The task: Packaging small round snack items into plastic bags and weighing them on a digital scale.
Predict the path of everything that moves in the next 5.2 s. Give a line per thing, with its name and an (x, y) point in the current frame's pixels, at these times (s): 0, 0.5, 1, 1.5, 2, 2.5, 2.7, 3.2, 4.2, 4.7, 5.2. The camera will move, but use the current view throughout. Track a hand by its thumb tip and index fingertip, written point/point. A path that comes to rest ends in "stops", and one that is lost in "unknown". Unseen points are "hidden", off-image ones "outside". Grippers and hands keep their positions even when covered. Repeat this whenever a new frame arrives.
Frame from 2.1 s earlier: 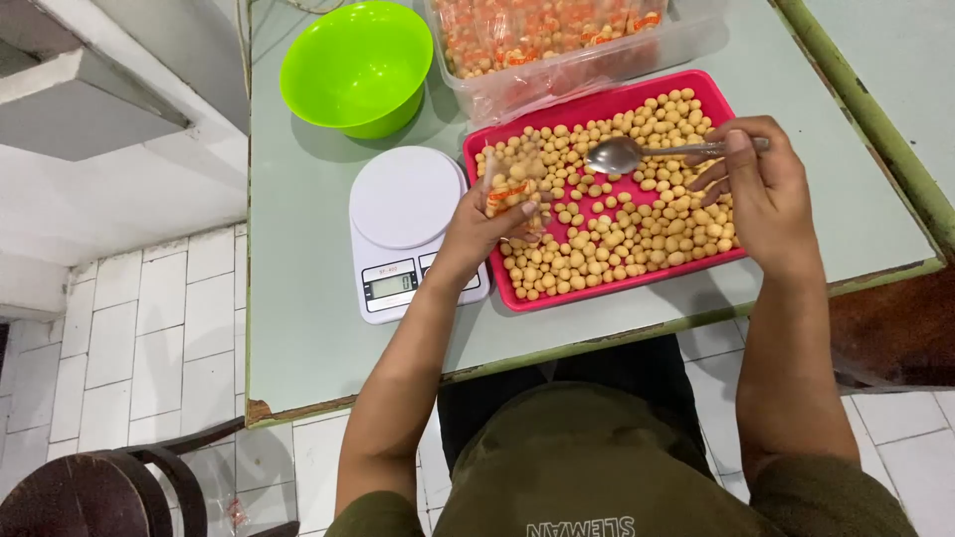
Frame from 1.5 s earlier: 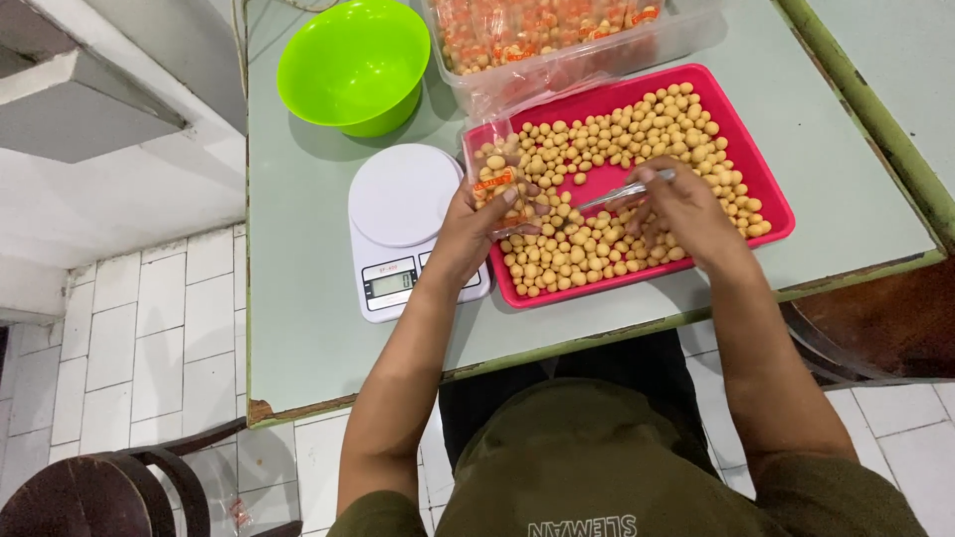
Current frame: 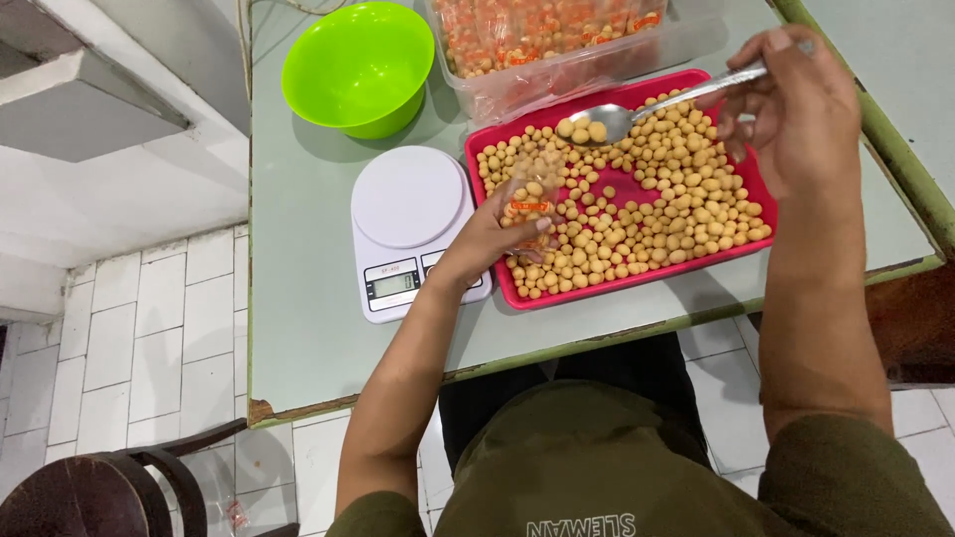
small clear snack bag with orange print: (531, 203) (530, 202) (516, 191) (509, 184) (528, 207) (523, 196) (531, 204) (528, 212) (393, 221) (407, 207) (411, 207)
metal spoon: (664, 103) (612, 115) (625, 132) (575, 235) (573, 260) stops
left hand: (546, 226)/(532, 167) (547, 220)/(544, 187) (537, 211)/(513, 151) (533, 202)/(518, 159) (549, 228)/(539, 175) (534, 202)/(523, 164) (522, 185)/(523, 174) (518, 185)/(526, 189) (271, 178)/(278, 176) (300, 196)/(304, 200) (310, 199)/(314, 201)
right hand: (769, 39)/(746, 63) (687, 69)/(667, 77) (696, 163)/(658, 138) (580, 296)/(564, 270) (532, 233)/(533, 166) (529, 171)/(513, 164) (526, 177)/(514, 168) (523, 175)/(514, 172) (390, 177)/(400, 176) (418, 164)/(424, 152) (425, 159)/(430, 156)

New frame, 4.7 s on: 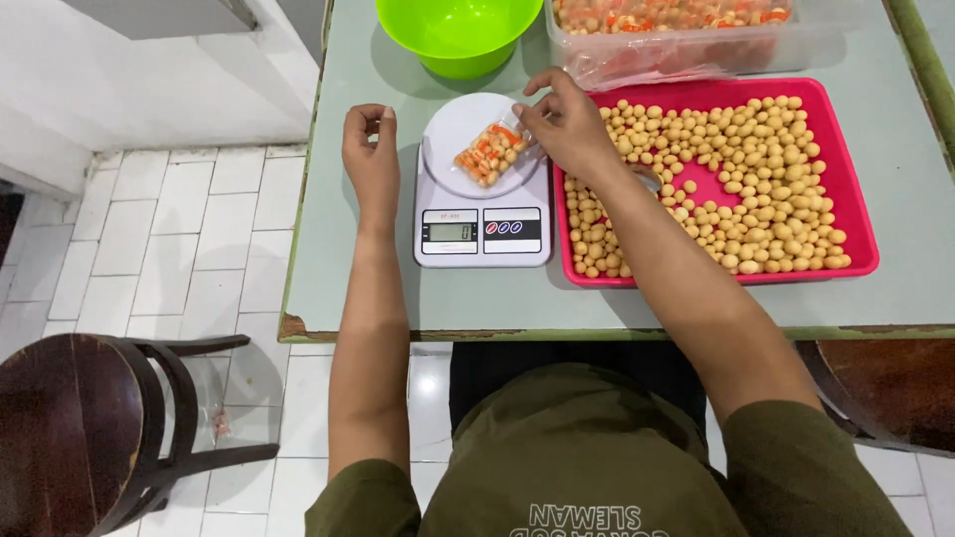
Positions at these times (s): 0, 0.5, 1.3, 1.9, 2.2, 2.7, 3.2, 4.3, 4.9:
small clear snack bag with orange print: (494, 151) (498, 152) (499, 150) (498, 151) (497, 149) (500, 142) (540, 175) (643, 196) (627, 184)
left hand: (386, 115)/(388, 120) (394, 120)/(397, 124) (400, 120)/(405, 124) (414, 122)/(417, 125) (421, 123)/(424, 126) (427, 124)/(429, 129) (550, 208)/(539, 152) (652, 228)/(653, 184) (637, 211)/(639, 162)
right hand: (518, 108)/(526, 97) (528, 103)/(532, 103) (531, 104)/(534, 105) (529, 109)/(533, 107) (526, 113)/(532, 108) (522, 104)/(526, 87) (560, 146)/(571, 106) (756, 152)/(710, 139) (648, 182)/(650, 159)

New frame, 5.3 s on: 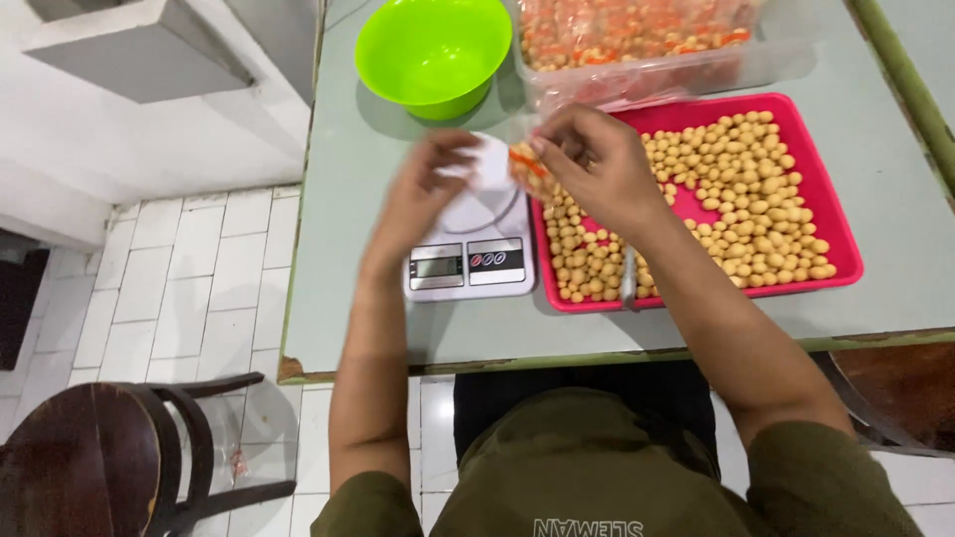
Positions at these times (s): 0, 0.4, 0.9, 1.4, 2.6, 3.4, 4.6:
small clear snack bag with orange print: (530, 166) (469, 181) (471, 180) (472, 180) (499, 148) (522, 216) (556, 237)
left hand: (474, 176)/(468, 135) (381, 158)/(383, 155) (363, 160)/(365, 158) (361, 160)/(364, 158) (458, 186)/(448, 160) (532, 254)/(529, 213) (570, 279)/(562, 234)
right hand: (536, 147)/(540, 139) (488, 155)/(492, 151) (507, 135)/(512, 137) (509, 138)/(513, 137) (506, 132)/(518, 106) (500, 227)/(498, 186) (577, 222)/(569, 201)

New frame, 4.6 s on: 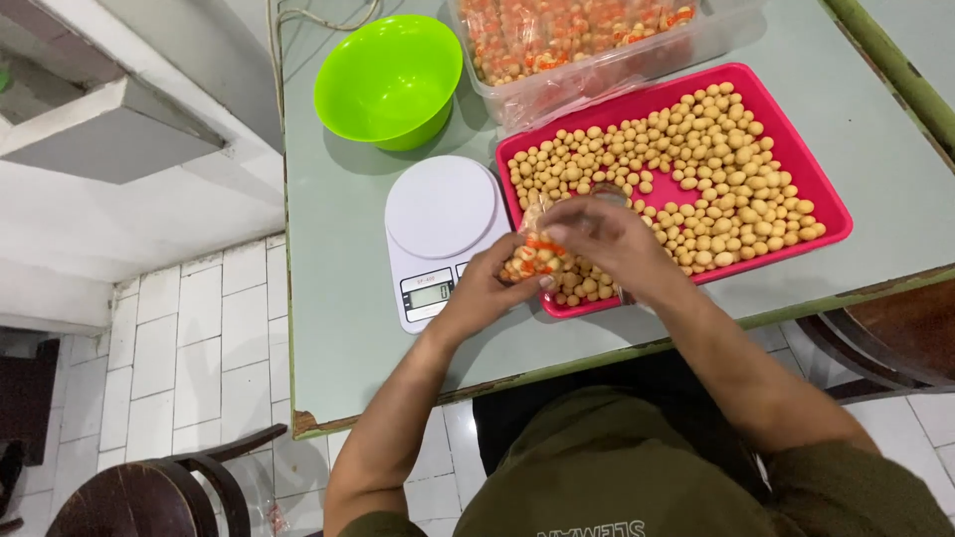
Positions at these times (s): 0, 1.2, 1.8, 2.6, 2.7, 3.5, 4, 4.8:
small clear snack bag with orange print: (536, 252) (431, 212) stops
left hand: (558, 291)/(542, 247) (329, 215)/(354, 200) (330, 214)/(359, 201) stops
right hand: (552, 235)/(542, 215) (449, 169)/(452, 163) (453, 167)/(457, 166) (457, 171)/(459, 168) stops

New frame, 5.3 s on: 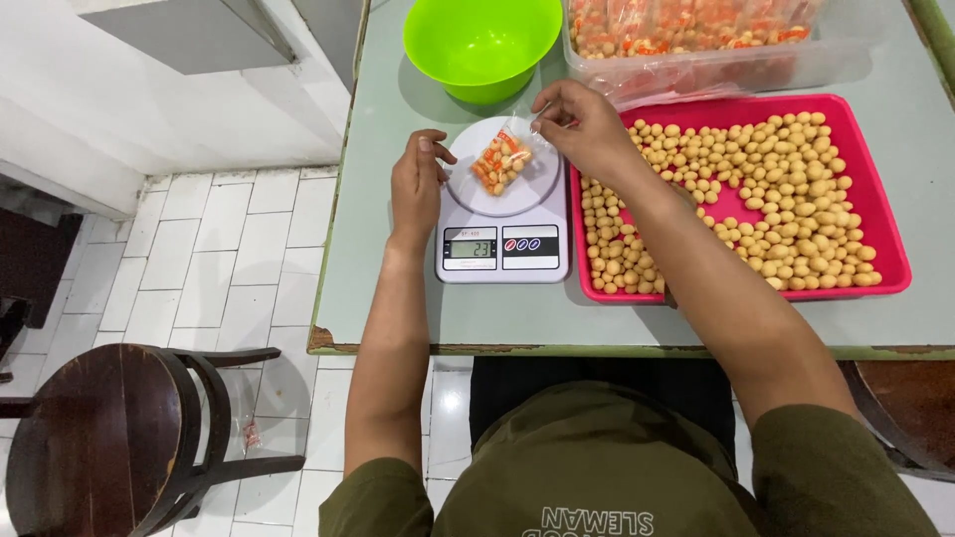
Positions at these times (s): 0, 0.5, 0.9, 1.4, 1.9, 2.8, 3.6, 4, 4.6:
small clear snack bag with orange print: (501, 160) (560, 191) (653, 190) (647, 219) (657, 224) (653, 232) (653, 236) (625, 214) (486, 182)
left hand: (423, 142)/(446, 142) (578, 225)/(569, 160) (680, 210)/(680, 170) (643, 250)/(650, 222) (662, 259)/(670, 246) (655, 254)/(662, 223) (660, 208)/(681, 188) (632, 187)/(639, 183) (400, 127)/(407, 129)
right hand: (537, 125)/(535, 114) (588, 154)/(580, 122) (672, 188)/(654, 144) (645, 232)/(631, 198) (648, 220)/(634, 206) (711, 188)/(653, 190) (676, 204)/(657, 191) (634, 177)/(633, 163) (495, 134)/(496, 132)

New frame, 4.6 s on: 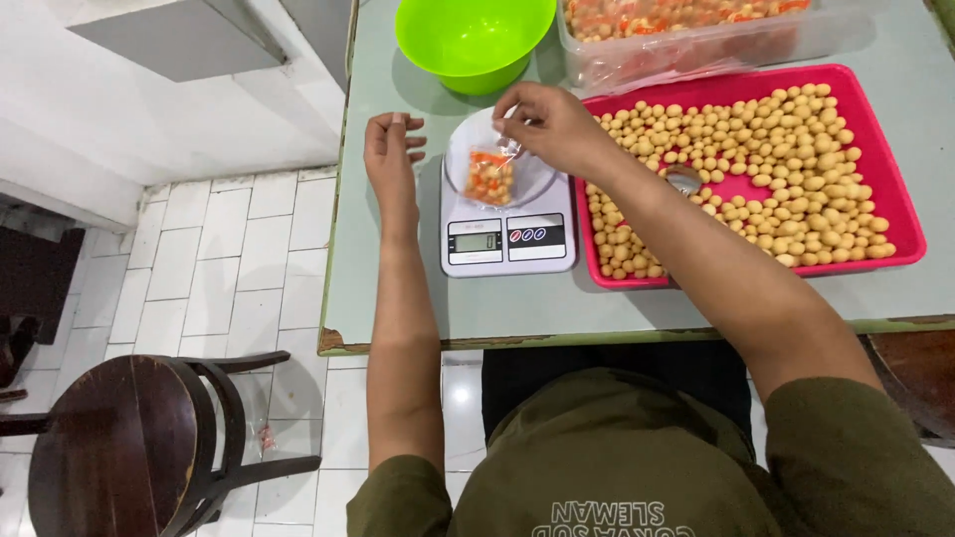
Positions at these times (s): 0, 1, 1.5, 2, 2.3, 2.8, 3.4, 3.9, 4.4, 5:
small clear snack bag with orange print: (489, 173) (501, 167) (501, 166) (502, 167) (513, 151) (563, 158) (596, 187) (612, 193) (603, 190) (481, 160)
left hand: (398, 122)/(405, 124) (420, 125)/(427, 134) (424, 124)/(432, 137) (433, 125)/(439, 138) (446, 125)/(453, 137) (577, 195)/(557, 138) (611, 213)/(603, 176) (629, 225)/(618, 201) (615, 223)/(607, 195) (394, 120)/(410, 112)
right hand: (496, 123)/(497, 121) (524, 122)/(524, 117) (526, 122)/(526, 117) (524, 128)/(527, 116) (532, 111)/(527, 93) (592, 115)/(582, 77) (598, 190)/(579, 158) (625, 184)/(608, 175) (649, 141)/(608, 141) (496, 124)/(500, 128)

